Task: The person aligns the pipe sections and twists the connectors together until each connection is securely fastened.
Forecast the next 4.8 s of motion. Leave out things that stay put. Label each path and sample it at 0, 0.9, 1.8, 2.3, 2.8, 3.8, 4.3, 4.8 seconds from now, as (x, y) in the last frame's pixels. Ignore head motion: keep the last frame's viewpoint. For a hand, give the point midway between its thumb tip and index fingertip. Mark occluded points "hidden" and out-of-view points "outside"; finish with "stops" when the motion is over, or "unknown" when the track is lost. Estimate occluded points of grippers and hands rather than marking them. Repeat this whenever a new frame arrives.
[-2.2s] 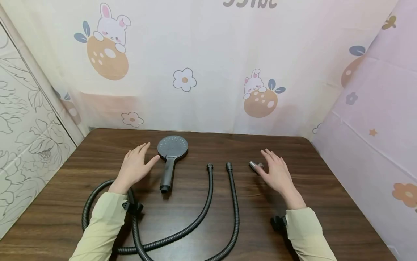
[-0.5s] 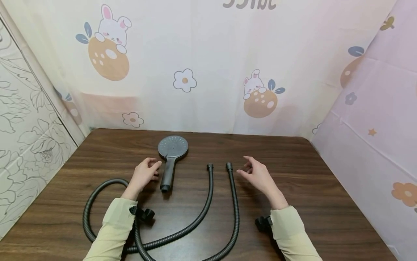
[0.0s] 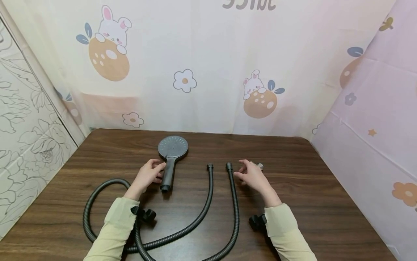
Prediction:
gray handheld shower head: (171, 158) (171, 158) (172, 158) (173, 158) (174, 157) (173, 141) (172, 137) (170, 135)
left hand: (168, 162) (175, 166) (176, 166) (179, 167) (181, 167) (183, 156) (184, 153) (184, 151)
right hand: (244, 167) (239, 171) (238, 171) (238, 170) (234, 169) (222, 170) (217, 173) (215, 171)

